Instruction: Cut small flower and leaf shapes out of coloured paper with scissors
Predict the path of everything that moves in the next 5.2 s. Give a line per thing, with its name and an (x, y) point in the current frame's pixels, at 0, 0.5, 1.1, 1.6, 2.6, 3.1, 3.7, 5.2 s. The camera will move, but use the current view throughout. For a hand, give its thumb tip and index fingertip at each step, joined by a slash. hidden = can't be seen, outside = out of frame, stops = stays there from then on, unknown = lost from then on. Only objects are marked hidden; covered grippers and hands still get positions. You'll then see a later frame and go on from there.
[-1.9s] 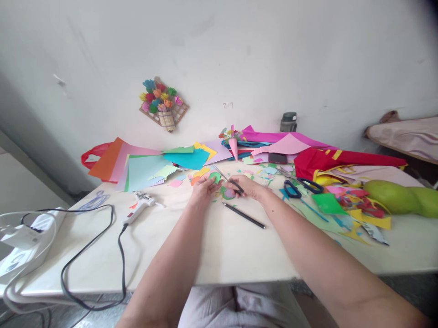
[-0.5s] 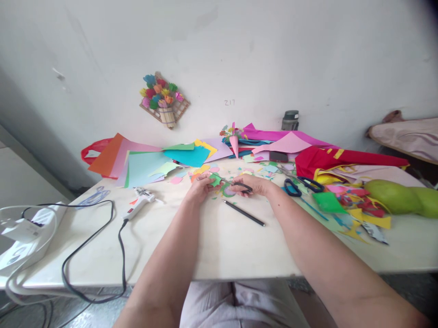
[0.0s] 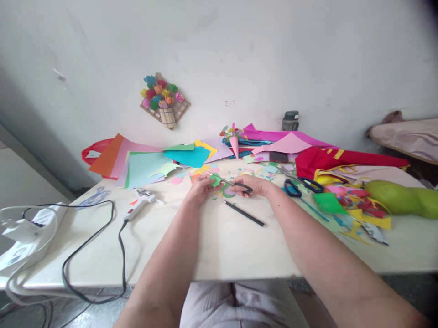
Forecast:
small black-handled scissors: (233, 183) (233, 184) (233, 183) (232, 184) (233, 183) (233, 184) (232, 184) (233, 173)
left hand: (217, 180)/(213, 180) (217, 180)/(214, 180) (216, 179)/(214, 179) (216, 179)/(216, 179) (217, 179)/(211, 182) (218, 179)/(214, 182) (218, 178)/(215, 182) (226, 184)/(221, 185)
right hand: (232, 191)/(237, 192) (233, 191)/(238, 190) (231, 191)/(233, 191) (231, 192)/(233, 192) (232, 192)/(236, 192) (232, 191)/(235, 190) (232, 191)/(237, 190) (230, 181)/(228, 173)

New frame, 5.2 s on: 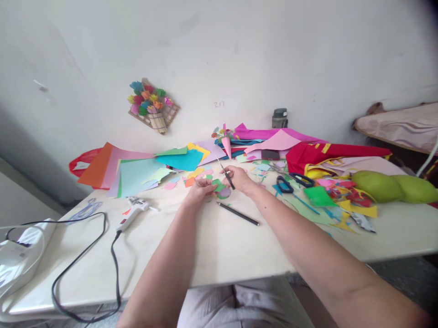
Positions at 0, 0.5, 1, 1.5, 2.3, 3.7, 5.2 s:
small black-handled scissors: (226, 174) (229, 172) (228, 174) (228, 173) (225, 184) stops
small green paper cutout: (217, 185) (213, 179) (216, 182) (210, 178) (205, 179) stops
left hand: (219, 186)/(214, 188) (215, 181)/(210, 185) (219, 184)/(213, 187) (212, 179)/(209, 182) (207, 180)/(202, 183) (209, 181)/(203, 185) (211, 183)/(210, 183)
right hand: (223, 183)/(221, 175) (224, 181)/(223, 173) (223, 182)/(222, 173) (221, 181)/(224, 174) (224, 193)/(230, 193) (223, 192)/(230, 194) (222, 196)/(223, 194)

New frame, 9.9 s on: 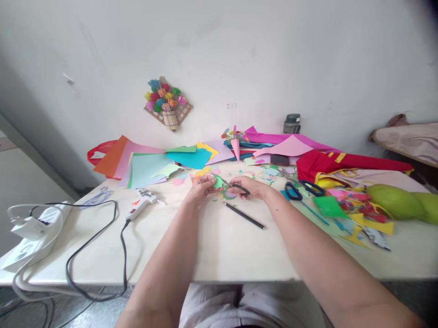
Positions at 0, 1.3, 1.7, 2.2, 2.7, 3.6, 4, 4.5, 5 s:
small black-handled scissors: (232, 185) (231, 185) (231, 184) (232, 184) (232, 185) (231, 174) stops
right hand: (229, 191)/(231, 193) (230, 191)/(230, 191) (233, 190)/(230, 191) (233, 189)/(230, 190) (232, 189)/(231, 190) (226, 185)/(226, 176) (229, 184)/(226, 173) (229, 181)/(229, 171) (226, 184)/(227, 172)

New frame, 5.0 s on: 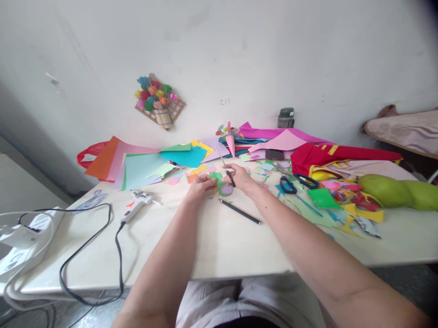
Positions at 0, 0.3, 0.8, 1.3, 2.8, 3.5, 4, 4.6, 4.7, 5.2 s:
small black-handled scissors: (228, 172) (228, 176) (225, 179) stops
small green paper cutout: (216, 177) (208, 171) stops
left hand: (218, 179)/(212, 182) (210, 173)/(206, 177) (208, 172)/(203, 176) (209, 172)/(205, 175) stops
right hand: (221, 181)/(222, 169) (218, 182)/(225, 180) (217, 188)/(224, 187) (217, 188)/(224, 189) (217, 189)/(224, 187) (217, 187)/(223, 188) (218, 187)/(224, 188) stops

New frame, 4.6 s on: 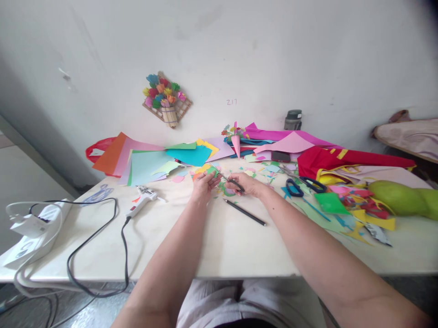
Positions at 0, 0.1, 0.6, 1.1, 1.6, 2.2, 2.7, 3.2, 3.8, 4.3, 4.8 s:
small black-handled scissors: (231, 181) (231, 181) (232, 180) (230, 181) (231, 181) (231, 181) (231, 180) (231, 180) (231, 179) (231, 178) (236, 168)
small green paper cutout: (212, 170) (212, 170) (213, 170) (214, 174) (215, 174) (216, 175) (216, 176) (217, 176) (218, 176) (218, 176) (222, 180)
left hand: (217, 171)/(212, 173) (217, 171)/(212, 172) (218, 172)/(213, 174) (217, 171)/(211, 175) (218, 173)/(216, 174) (219, 173)/(214, 175) (218, 173)/(213, 178) (218, 172)/(213, 178) (218, 173)/(212, 179) (218, 173)/(212, 178) (225, 178)/(218, 182)
right hand: (225, 185)/(230, 187) (225, 186)/(229, 187) (226, 187)/(230, 186) (225, 190)/(229, 185) (224, 190)/(229, 185) (225, 188)/(228, 185) (229, 187)/(230, 186) (226, 187)/(229, 186) (228, 186)/(230, 187) (226, 185)/(231, 184) (229, 178)/(232, 170)

